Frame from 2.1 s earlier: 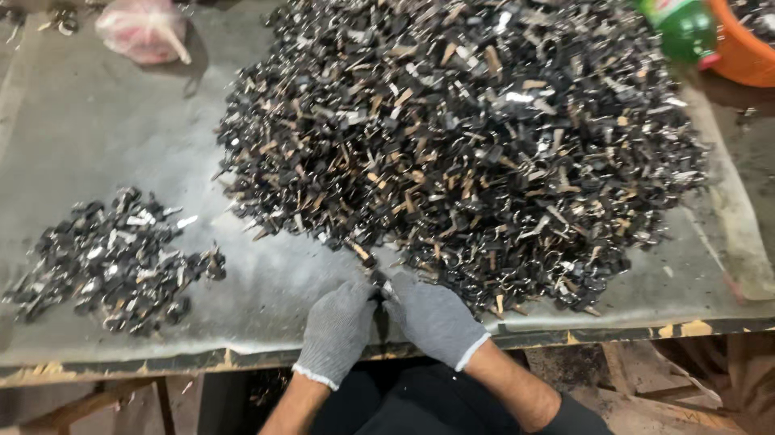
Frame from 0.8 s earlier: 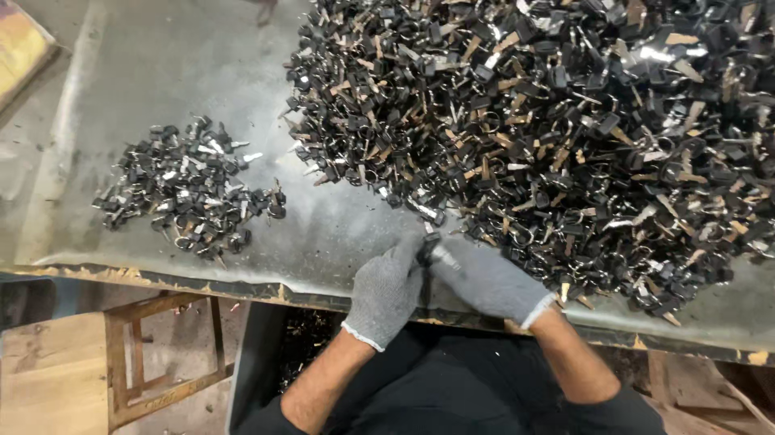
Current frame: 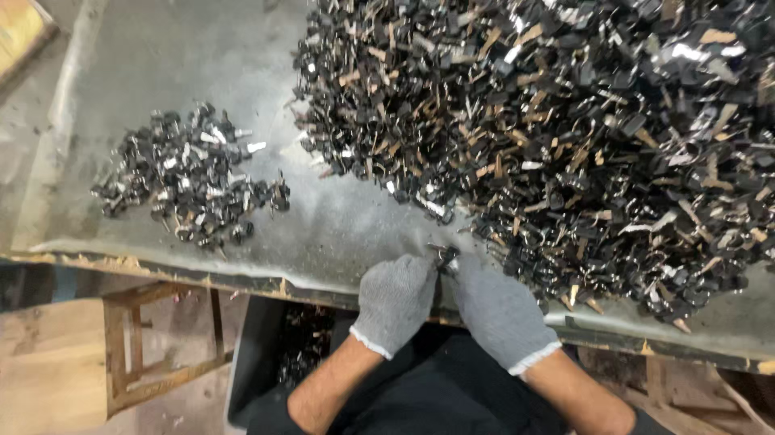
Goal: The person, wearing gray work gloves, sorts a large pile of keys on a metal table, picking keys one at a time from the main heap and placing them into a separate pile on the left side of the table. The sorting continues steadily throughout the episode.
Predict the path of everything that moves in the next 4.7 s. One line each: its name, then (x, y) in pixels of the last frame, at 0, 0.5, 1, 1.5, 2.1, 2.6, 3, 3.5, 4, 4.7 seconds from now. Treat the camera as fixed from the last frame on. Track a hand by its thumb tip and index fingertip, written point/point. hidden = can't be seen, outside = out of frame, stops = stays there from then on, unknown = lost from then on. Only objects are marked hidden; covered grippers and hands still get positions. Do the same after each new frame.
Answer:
black-headed keys on a ring: (444, 256) (432, 258) (450, 251) (449, 244) (445, 233) (448, 231) (443, 244) (444, 252) (437, 251) (275, 196)
small metal hand tool: (454, 265) (440, 283) (454, 265) (451, 260) (446, 248) (452, 255) (457, 261) (452, 260) (446, 260) (447, 286)
left hand: (430, 273)/(423, 275) (423, 260)/(444, 233) (428, 262)/(426, 248) (427, 267)/(432, 250) (422, 264)/(431, 240) (420, 262)/(436, 241) (428, 271)/(417, 267) (430, 275)/(423, 273) (425, 269)/(419, 269) (440, 265)/(441, 254)
right hand: (464, 281)/(470, 243) (437, 299)/(446, 283) (455, 284)/(468, 269) (459, 270)/(475, 251) (452, 269)/(466, 258) (454, 264)/(459, 235) (463, 285)/(463, 241) (455, 286)/(462, 284) (445, 277)/(462, 253) (453, 302)/(461, 272)

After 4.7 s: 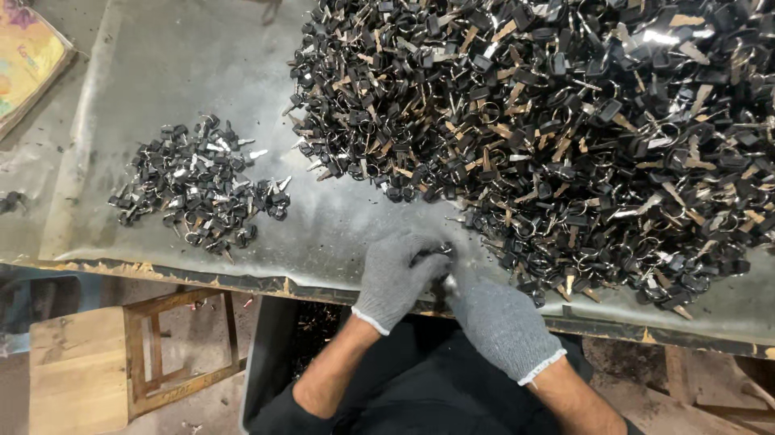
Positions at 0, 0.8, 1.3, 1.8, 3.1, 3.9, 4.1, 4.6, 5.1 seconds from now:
black-headed keys on a ring: (434, 253) (441, 240) (438, 235) (431, 238) (446, 248) (441, 244) stops
small metal hand tool: (449, 283) (450, 260) (445, 256) (440, 252) hidden hidden (443, 253) (449, 260) (455, 267)
left hand: (439, 261)/(439, 250) (427, 261)/(427, 249) (427, 259)/(426, 253) (426, 257)/(427, 239) (430, 263)/(436, 250) (428, 256)/(430, 246) (425, 261)/(426, 248) (423, 260)/(425, 243) (425, 264)/(424, 249)
right hand: (455, 298)/(463, 269) (446, 279)/(455, 243) (477, 269)/(474, 248) (448, 262)/(458, 251) (464, 262)/(473, 255) (462, 265)/(464, 256) (448, 266)/(459, 259) (459, 272)/(470, 258) (462, 272)/(464, 240)

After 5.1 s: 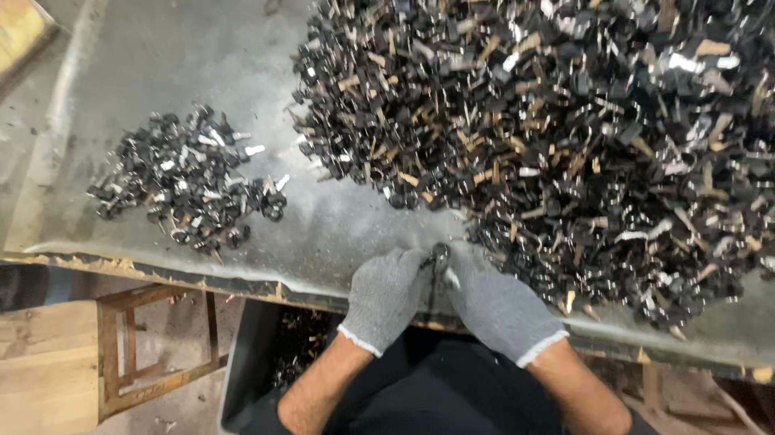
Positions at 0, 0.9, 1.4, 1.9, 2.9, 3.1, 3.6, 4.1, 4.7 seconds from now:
small metal hand tool: (452, 277) (449, 275) (454, 269) hidden hidden hidden (465, 257) (459, 271) (460, 269)
left hand: (422, 273)/(422, 257) (424, 273)/(413, 272) (427, 279)/(417, 278) (422, 273)/(418, 264) (418, 271)/(417, 266) (418, 271)/(415, 271) (419, 275)/(415, 269) (425, 272)/(414, 269) (417, 276)/(416, 260)
right hand: (458, 283)/(461, 249) (458, 295)/(461, 255) (454, 293)/(468, 276) (465, 284)/(462, 269) (452, 277)/(462, 257) (456, 283)/(464, 261) (451, 278)/(436, 250) (442, 283)/(451, 270) (439, 276)/(461, 248)

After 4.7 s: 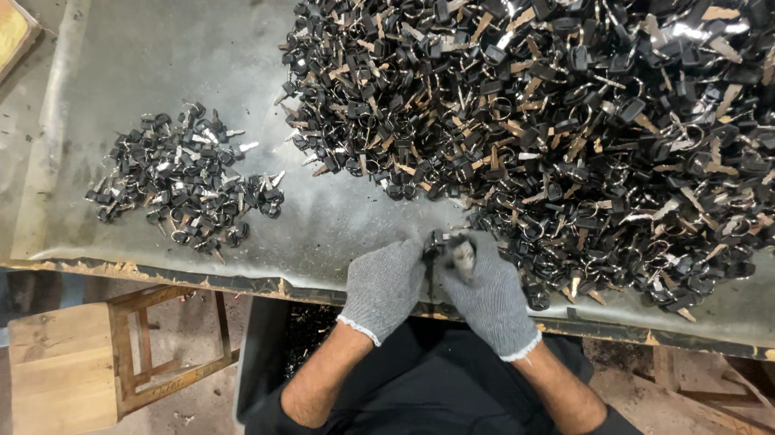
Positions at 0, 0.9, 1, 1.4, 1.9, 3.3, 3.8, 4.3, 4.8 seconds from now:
black-headed keys on a ring: (436, 244) (443, 238) (434, 231) (438, 239) (435, 231) (439, 250) (398, 240) (261, 227) (261, 227)
black-headed keys on a ring: hidden hidden hidden hidden hidden hidden hidden (459, 271) (442, 279)
small metal hand tool: (463, 256) (461, 263) (461, 265) (454, 259) (445, 251) (449, 266) (452, 258) (476, 278) (486, 278)
left hand: (420, 265)/(417, 249) (435, 252)/(436, 229) (431, 262)/(422, 232) (423, 266)/(423, 257) (423, 263)/(425, 247) (427, 270)/(417, 274) (390, 254)/(383, 263) (447, 261)/(447, 251) (445, 297)/(438, 261)
right hand: (441, 264)/(462, 235) (454, 284)/(459, 230) (458, 281)/(471, 240) (456, 261)/(462, 223) (449, 269)/(455, 222) (454, 269)/(462, 233) (450, 280)/(461, 237) (456, 290)/(473, 256) (452, 293)/(468, 266)

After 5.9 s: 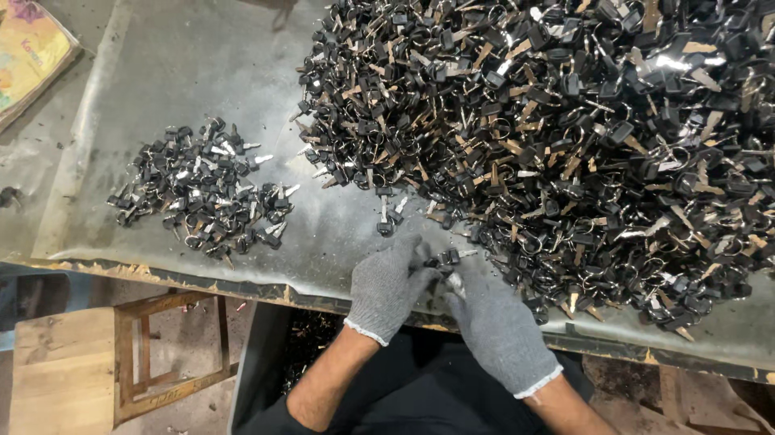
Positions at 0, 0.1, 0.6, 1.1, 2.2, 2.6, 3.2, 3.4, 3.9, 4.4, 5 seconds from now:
small metal hand tool: (454, 282) (451, 276) (445, 272) (445, 262) (445, 267) (444, 269) (447, 271) (448, 266) (463, 264) (446, 269) hidden
left hand: (429, 274)/(421, 246) (427, 275)/(423, 257) (428, 274)/(427, 265) (427, 274)/(427, 262) (421, 274)/(433, 241) (426, 276)/(422, 260) (426, 278)/(419, 283) (437, 286)/(422, 292) (438, 258)/(433, 228) (427, 272)/(420, 262) (429, 268)/(436, 238)
right hand: (451, 297)/(469, 266) (447, 292)/(465, 266) (449, 290)/(463, 283) (451, 282)/(462, 276) (459, 287)/(456, 254) (455, 282)/(459, 258) (455, 279)/(467, 240) (454, 284)/(465, 247) (465, 285)/(477, 270) (446, 282)/(455, 245) (465, 282)/(462, 253)

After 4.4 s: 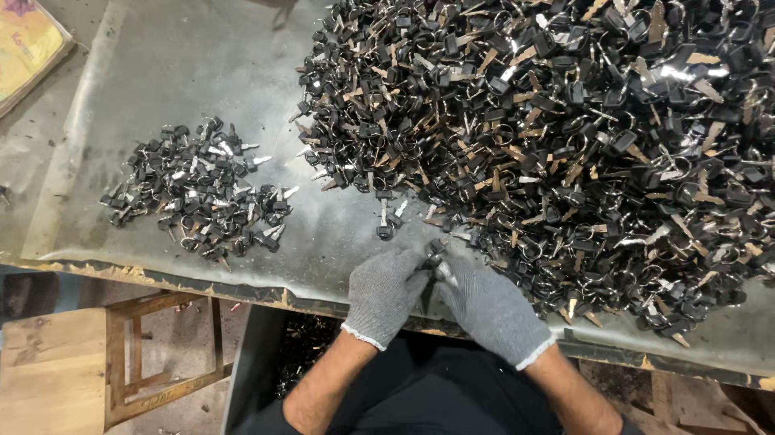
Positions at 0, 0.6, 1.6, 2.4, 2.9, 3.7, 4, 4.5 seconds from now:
black-headed keys on a ring: (435, 254) (441, 251) (443, 257) (442, 254) (435, 252) (438, 264) (440, 270) (436, 263)
small metal hand tool: (444, 272) hidden hidden (447, 270) (438, 277) (438, 281) (445, 283) (461, 287)
left hand: (425, 275)/(418, 265) (428, 272)/(434, 241) (426, 273)/(426, 264) (428, 278)/(426, 253) (420, 283)/(433, 261) (422, 287)/(419, 284) (425, 285)/(419, 289) (436, 296)/(436, 288)
right hand: (445, 285)/(453, 248) (463, 286)/(460, 256) (447, 283)/(461, 278) (448, 290)/(457, 253) (449, 289)/(462, 284) (447, 290)/(457, 282) (451, 284)/(462, 276) (450, 295)/(454, 244)

